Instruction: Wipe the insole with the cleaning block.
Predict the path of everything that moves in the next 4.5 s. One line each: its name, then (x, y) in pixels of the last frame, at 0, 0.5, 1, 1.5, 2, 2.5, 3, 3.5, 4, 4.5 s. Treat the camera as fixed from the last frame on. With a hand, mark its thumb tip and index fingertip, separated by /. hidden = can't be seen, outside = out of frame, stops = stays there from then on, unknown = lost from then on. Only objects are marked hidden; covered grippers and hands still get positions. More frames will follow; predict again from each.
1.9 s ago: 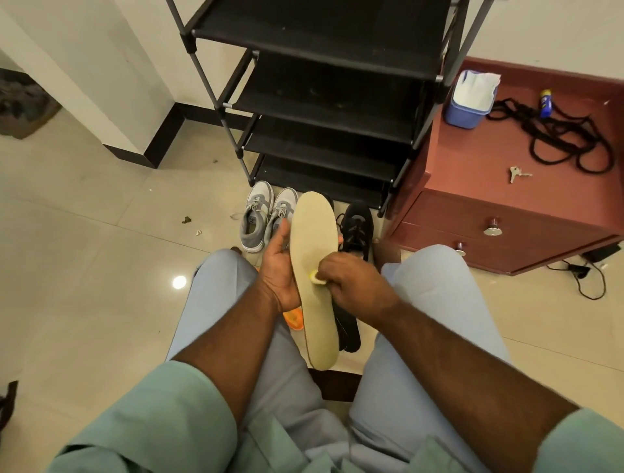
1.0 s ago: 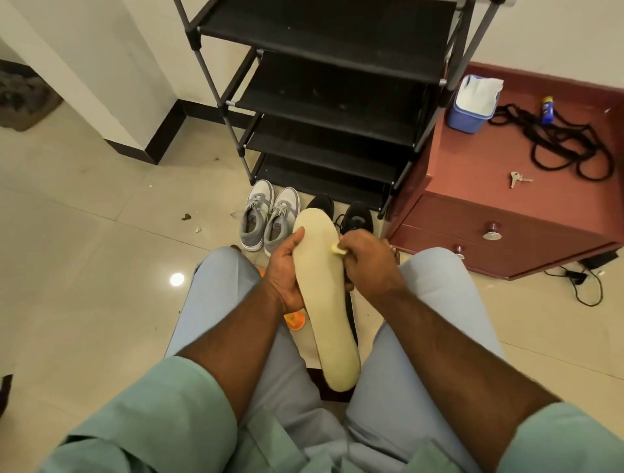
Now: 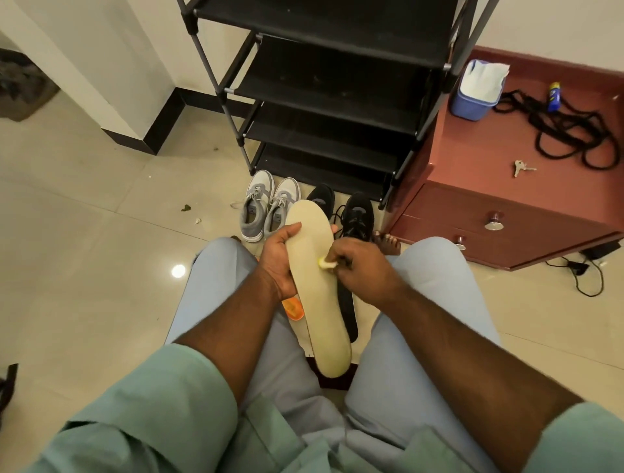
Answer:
orange insole with beige underside: (318, 288) (322, 295) (326, 297) (328, 300) (326, 289) (332, 293) (329, 281) (329, 281) (333, 287) (328, 285)
small yellow cleaning block: (326, 263) (318, 267) (320, 249) (312, 269) (311, 268) (315, 244) (313, 235) (317, 244) (329, 226) (340, 223)
left hand: (300, 227)/(329, 232) (296, 216)/(340, 238) (300, 218)/(346, 241) (301, 221)/(345, 241) (294, 220)/(334, 232) (314, 224)/(329, 220) (309, 222)/(339, 225) (299, 216)/(343, 221) (317, 217)/(346, 227) (320, 225)/(335, 226)
right hand: (333, 266)/(326, 262) (328, 266)/(318, 264) (327, 255)/(321, 250) (317, 272)/(314, 268) (312, 277)/(312, 273) (313, 244)/(317, 242) (312, 234)/(313, 226) (320, 246)/(312, 236) (330, 229)/(322, 220) (344, 224)/(337, 213)

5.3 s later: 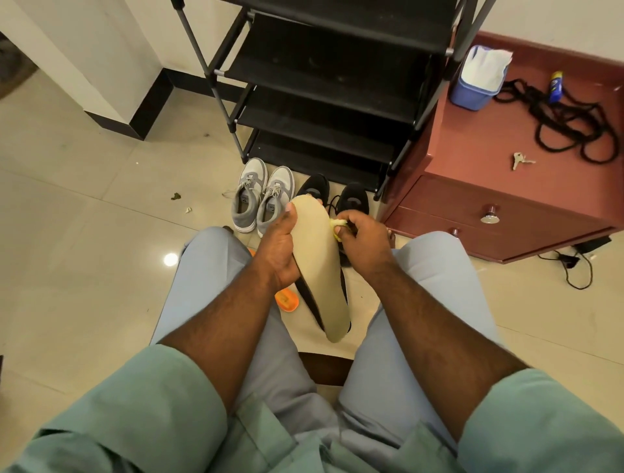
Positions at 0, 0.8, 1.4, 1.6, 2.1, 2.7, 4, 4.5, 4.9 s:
orange insole with beige underside: (320, 266) (320, 251) (307, 246) (321, 255) (327, 285) (318, 268) hidden (283, 286) (283, 286)
orange insole with beige underside: (285, 296) (285, 296) (285, 296) (285, 296) (285, 296) (285, 296) (285, 296) (291, 254) (295, 226)
small yellow cleaning block: (336, 227) (335, 226) (301, 248) (325, 221) (318, 217) (313, 211) (281, 251) (282, 256) (284, 250)
left hand: (290, 206)/(316, 210) (289, 208)/(306, 201) (275, 209)/(300, 206) (289, 212)/(307, 203) (285, 209)/(326, 218) (293, 207)/(325, 214) unknown
right hand: (341, 225)/(336, 214) (338, 225)/(333, 215) (309, 247)/(299, 240) (332, 222)/(324, 213) (323, 219)/(314, 207) (315, 213)/(310, 201) (277, 250)/(278, 249) (279, 255)/(279, 253) (281, 250)/(280, 247)

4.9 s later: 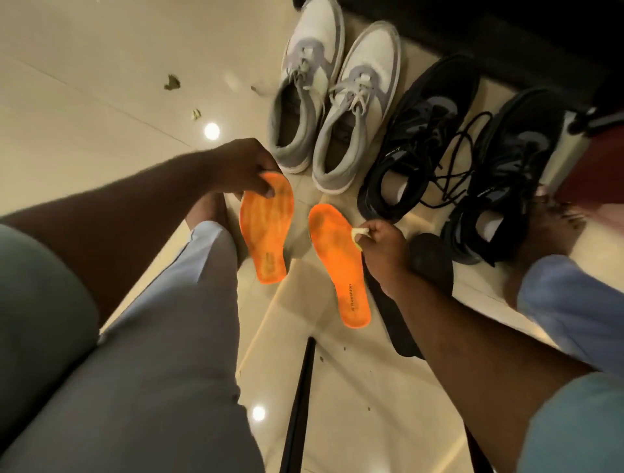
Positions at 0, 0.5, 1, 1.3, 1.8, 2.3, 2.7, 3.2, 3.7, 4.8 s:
orange insole with beige underside: (375, 332) hidden (600, 435) (591, 389) (541, 335) (623, 341) (576, 316) (563, 293) (536, 299) (579, 316)
small yellow cleaning block: (359, 236) hidden hidden outside outside outside outside outside outside outside

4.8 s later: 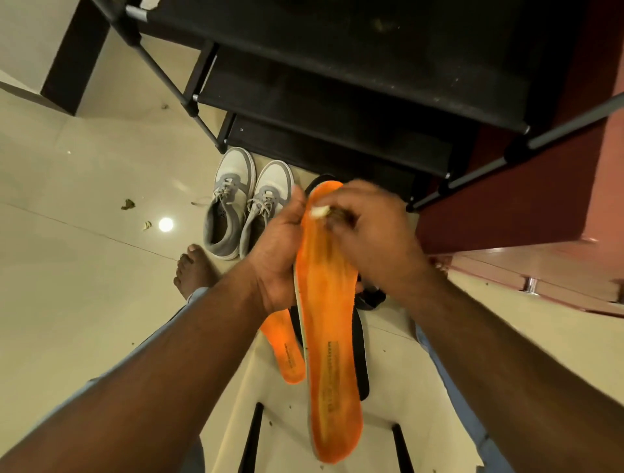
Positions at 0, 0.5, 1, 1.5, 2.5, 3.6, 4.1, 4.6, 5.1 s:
orange insole with beige underside: (328, 316) (322, 315) (324, 312) (327, 312) (317, 312) (335, 285) (338, 265) (348, 275) (345, 275)
small yellow cleaning block: (321, 212) (318, 214) (314, 239) (328, 215) (339, 218) (351, 202) (325, 204) (321, 200) (309, 209)
left hand: (297, 186)/(362, 217) (294, 186)/(356, 215) (300, 188)/(356, 215) (307, 192)/(364, 218) (310, 193)/(359, 221) (288, 179)/(352, 201) (261, 174)/(340, 181) (269, 177)/(333, 181) (265, 174)/(329, 180)
right hand: (325, 215)/(312, 203) (314, 218)/(305, 208) (313, 240)/(305, 233) (327, 218)/(321, 209) (343, 214)/(331, 211) (349, 193)/(343, 181) (331, 196)/(319, 182) (323, 204)/(322, 197) (315, 210)/(305, 201)

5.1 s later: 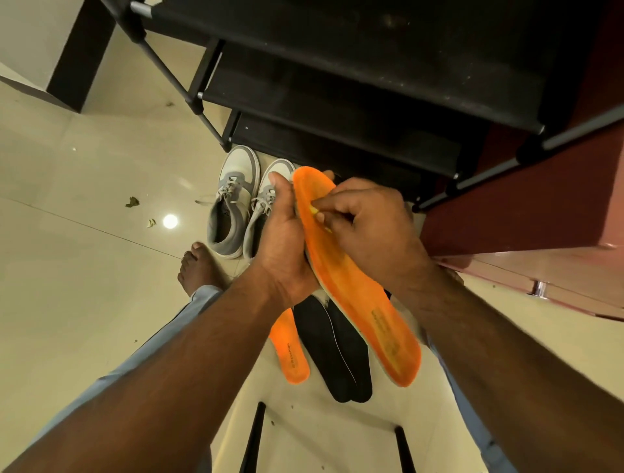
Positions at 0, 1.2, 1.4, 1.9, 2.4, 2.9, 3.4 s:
orange insole with beige underside: (351, 278) (341, 293) (350, 298) (328, 260) (334, 232) (331, 259) (352, 289)
small yellow cleaning block: (315, 210) (330, 251) (339, 234) (344, 241) (345, 199) (302, 224) (343, 192)
left hand: (270, 174)/(335, 179) (279, 173)/(345, 186) (288, 172)/(347, 189) (237, 162)/(306, 169) (248, 162)/(320, 160) (274, 167)/(334, 180) (306, 182)/(371, 202)
right hand: (321, 210)/(310, 202) (324, 241)/(313, 235) (336, 229)/(327, 225) (334, 232)/(336, 226) (344, 191)/(347, 188) (304, 226)/(295, 217) (353, 199)/(340, 189)

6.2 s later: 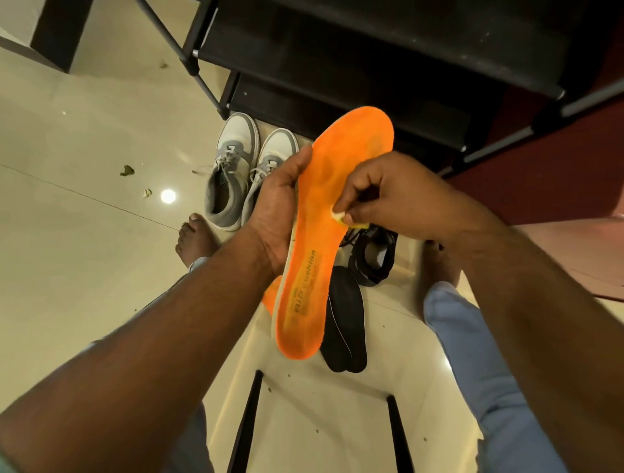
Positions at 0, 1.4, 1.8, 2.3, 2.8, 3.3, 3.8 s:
orange insole with beige underside: (322, 229) (332, 240) (323, 240) (324, 239) (343, 241) (339, 241) (331, 223)
small yellow cleaning block: (346, 218) (334, 200) (321, 232) (315, 208) (337, 193) (338, 216) (348, 196)
left hand: (309, 151)/(350, 171) (281, 141)/(379, 171) (272, 136)/(373, 168) (279, 143)/(368, 173) (304, 153)/(376, 178) (299, 153)/(368, 178) (284, 147)/(356, 172)
right hand: (344, 220)/(334, 214) (321, 195)/(320, 190) (311, 230)/(305, 223) (309, 200)/(301, 193) (329, 184)/(322, 180) (325, 209)/(316, 204) (337, 195)/(328, 187)

